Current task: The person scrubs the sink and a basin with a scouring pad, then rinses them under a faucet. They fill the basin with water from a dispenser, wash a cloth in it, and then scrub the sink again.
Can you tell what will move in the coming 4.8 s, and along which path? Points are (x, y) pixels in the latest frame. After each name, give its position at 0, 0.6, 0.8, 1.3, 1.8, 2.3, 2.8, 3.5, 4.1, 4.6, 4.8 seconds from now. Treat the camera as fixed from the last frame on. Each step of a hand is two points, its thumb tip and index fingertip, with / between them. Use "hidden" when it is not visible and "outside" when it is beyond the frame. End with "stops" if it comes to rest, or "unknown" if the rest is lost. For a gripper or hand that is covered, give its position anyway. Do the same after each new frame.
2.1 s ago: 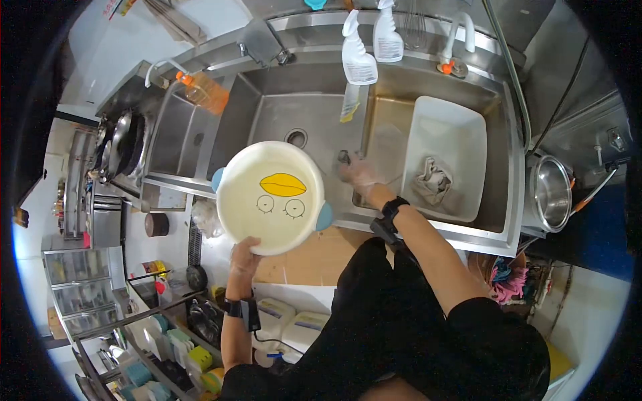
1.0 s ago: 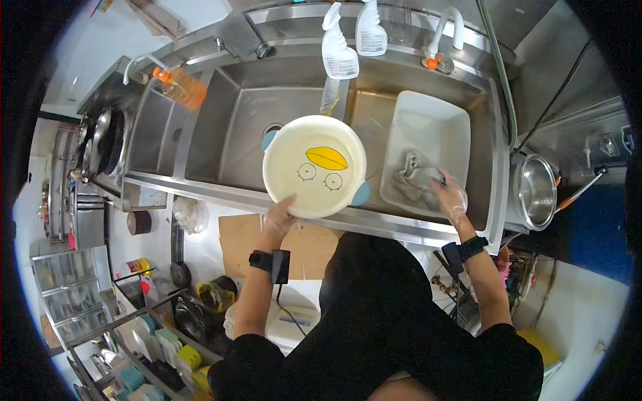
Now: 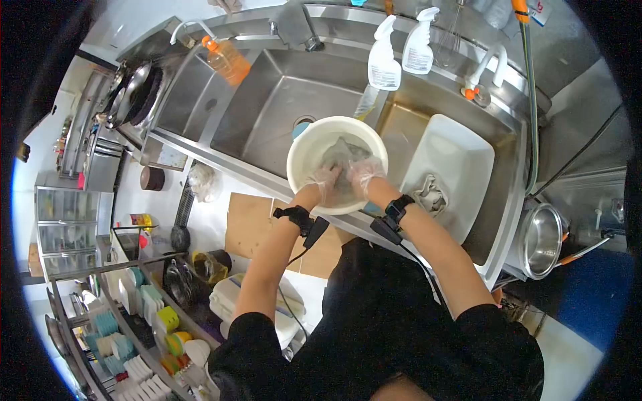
gray mesh scouring pad: (342, 163) (336, 160) (327, 145) (321, 158) (336, 163) (339, 162) (340, 144) (353, 160) (349, 156) stops
left hand: (336, 194)/(334, 170) (328, 162)/(328, 151) (309, 145)/(313, 134) (313, 157)/(307, 149) (330, 188)/(334, 163) (333, 166)/(333, 152) (327, 170)/(332, 165) (348, 154)/(350, 147) (343, 142)/(337, 133) (338, 144)/(346, 143) (343, 150)/(347, 146)
right hand: (361, 191)/(357, 180) (349, 171)/(351, 160) (348, 161)/(352, 148) (350, 153)/(354, 147) (350, 181)/(343, 157) (344, 143)/(335, 151) (354, 132)/(347, 135) (364, 141)/(357, 141) (341, 143)/(339, 140) (352, 123)/(351, 136) (342, 133)/(354, 140)

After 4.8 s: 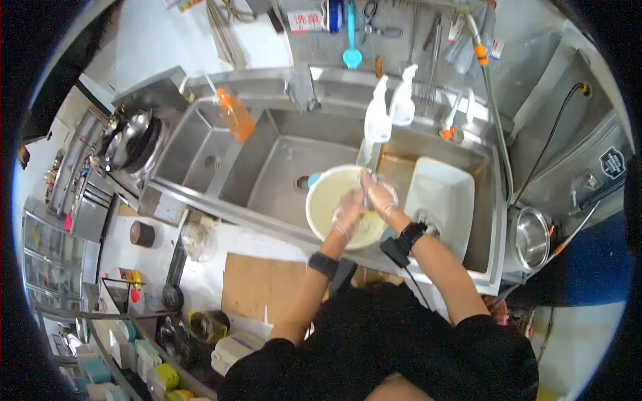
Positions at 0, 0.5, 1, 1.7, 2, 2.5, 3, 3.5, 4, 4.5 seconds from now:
gray mesh scouring pad: (367, 192) (355, 193) (363, 182) (266, 190) (265, 207) (332, 202) (342, 209) stops
beige cloth: (425, 225) (425, 225) (425, 225) (425, 225) (425, 225) (425, 225) (425, 225) (429, 229) (474, 196) (465, 202)
left hand: (362, 188)/(360, 187) (344, 195)/(341, 187) (363, 204)/(355, 182) (262, 193)/(266, 194) (264, 206)/(265, 207) (334, 202)/(326, 192) (358, 215)/(353, 201) (418, 192)/(421, 181) (453, 202)/(456, 190) (444, 210)/(441, 204)
right hand: (360, 174)/(365, 182) (370, 183)/(364, 179) (363, 162)/(352, 167) (407, 185)/(402, 183) (400, 197)/(396, 197) (439, 210)/(442, 209) (431, 232)/(427, 228) (440, 224)/(440, 221) (479, 185)/(470, 182) (473, 206)/(469, 200)

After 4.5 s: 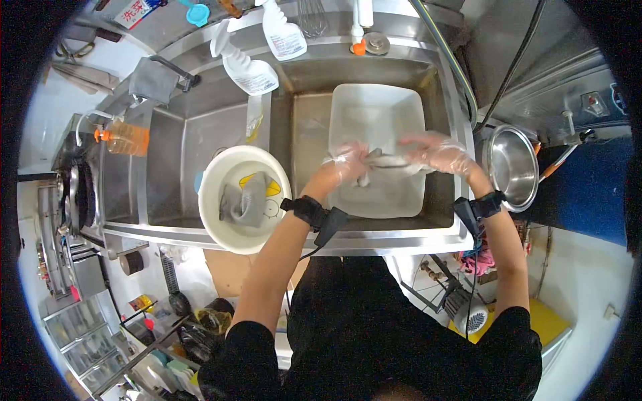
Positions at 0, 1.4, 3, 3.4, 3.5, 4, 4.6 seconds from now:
beige cloth: (386, 163) (378, 193) (372, 166) (367, 124) (368, 131) (370, 150) (380, 129)
left hand: (367, 167)/(361, 158) (380, 203)/(371, 185) (362, 181)/(357, 174) (360, 182)/(356, 176) (362, 182)/(357, 176) (369, 161)/(359, 146) (359, 134)/(355, 131)
right hand: (408, 157)/(404, 144) (391, 174)/(397, 175) (379, 184)/(377, 182) (386, 123)/(383, 120) (377, 164)/(373, 161) (372, 141)/(371, 144) (409, 122)/(406, 117)

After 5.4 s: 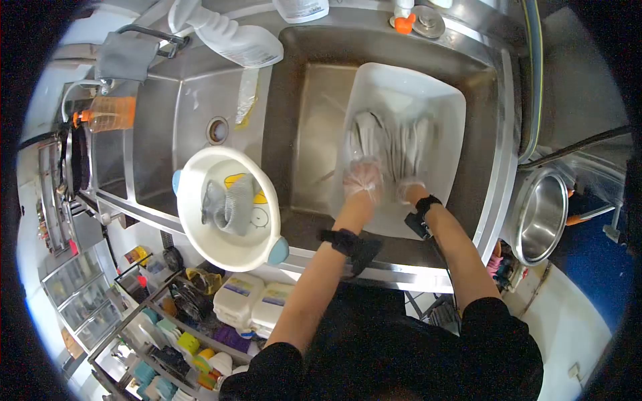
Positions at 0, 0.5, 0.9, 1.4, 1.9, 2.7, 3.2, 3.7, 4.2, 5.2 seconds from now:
beige cloth: (391, 146) (395, 196) (470, 198) (402, 225) (389, 217) (406, 229) (394, 202) (384, 227) (369, 216) (127, 252)
left hand: (376, 176)/(376, 165) (394, 217)/(379, 162) (404, 191)/(392, 154) (395, 244)/(395, 208) (341, 202)/(378, 182) (427, 269)/(423, 238) (415, 206)/(389, 168) (390, 206)/(388, 188) (347, 195)/(345, 180) (140, 261)/(126, 229)
right hand: (404, 190)/(405, 189) (419, 213)/(405, 194) (522, 247)/(551, 234) (431, 213)/(394, 211) (422, 209)/(404, 183) (419, 213)/(386, 191) (427, 206)/(416, 187) (395, 222)/(398, 198) (392, 213)/(384, 188) (125, 262)/(133, 233)

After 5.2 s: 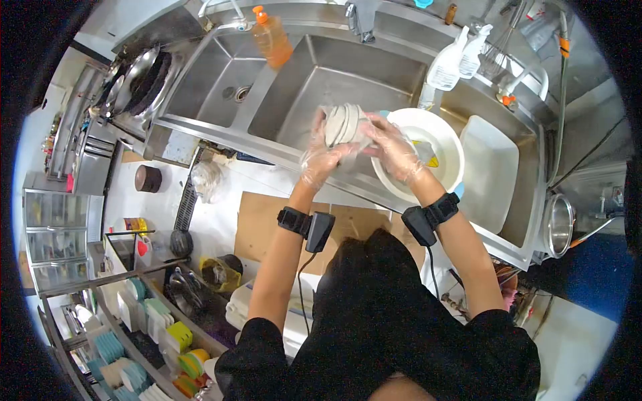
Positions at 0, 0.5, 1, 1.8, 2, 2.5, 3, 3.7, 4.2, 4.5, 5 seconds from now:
cream plastic basin with duck face: (421, 154) (421, 154) (421, 154) (421, 154) (421, 154) (419, 170) (419, 167) (422, 153) (431, 132) stops
gray mesh scouring pad: (421, 155) (421, 155) (421, 155) (413, 131) (424, 116) (408, 108) (396, 115) (367, 74) (314, 107) (320, 107) (327, 103)
beige cloth: (343, 126) (314, 93) (243, 118) (237, 126) stops
left hand: (354, 143)/(327, 114) (323, 100)/(311, 93) (251, 122)/(232, 108) (378, 115)/(382, 105) (420, 109)/(422, 118) (411, 105)/(404, 106) (403, 110)/(394, 112) (362, 68)/(361, 72) (315, 105)/(309, 102) (318, 109)/(315, 106) (326, 105)/(325, 101)
right hand: (365, 124)/(360, 116) (335, 104)/(347, 102) (422, 110)/(427, 105) (432, 132)/(433, 128) (436, 117)/(431, 115) (448, 172)/(462, 179) (450, 171)/(454, 184) (448, 176)/(445, 183) (455, 161)/(458, 170) (456, 172)/(464, 178) (356, 155)/(362, 142)

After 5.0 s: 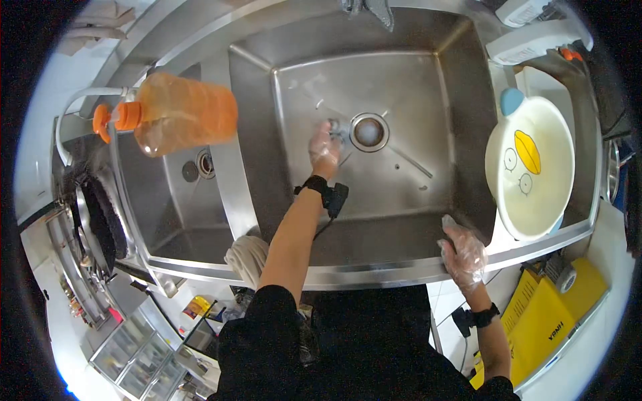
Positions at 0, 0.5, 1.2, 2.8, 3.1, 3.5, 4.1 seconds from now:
gray mesh scouring pad: (335, 131) (359, 117) (356, 83) (407, 116) (430, 158) (402, 166) (405, 168)
left hand: (334, 132)/(327, 126) (348, 111)/(343, 107) (352, 94)/(356, 82) (393, 121)/(408, 119) (431, 162)/(430, 160) (408, 181)/(408, 182) (406, 181)/(391, 152)
right hand: (446, 243)/(450, 223) (459, 228)/(461, 208) (461, 243)/(460, 222) (482, 224)/(472, 227) (465, 237)/(466, 224) (466, 236)/(470, 228) (413, 206)/(424, 174)

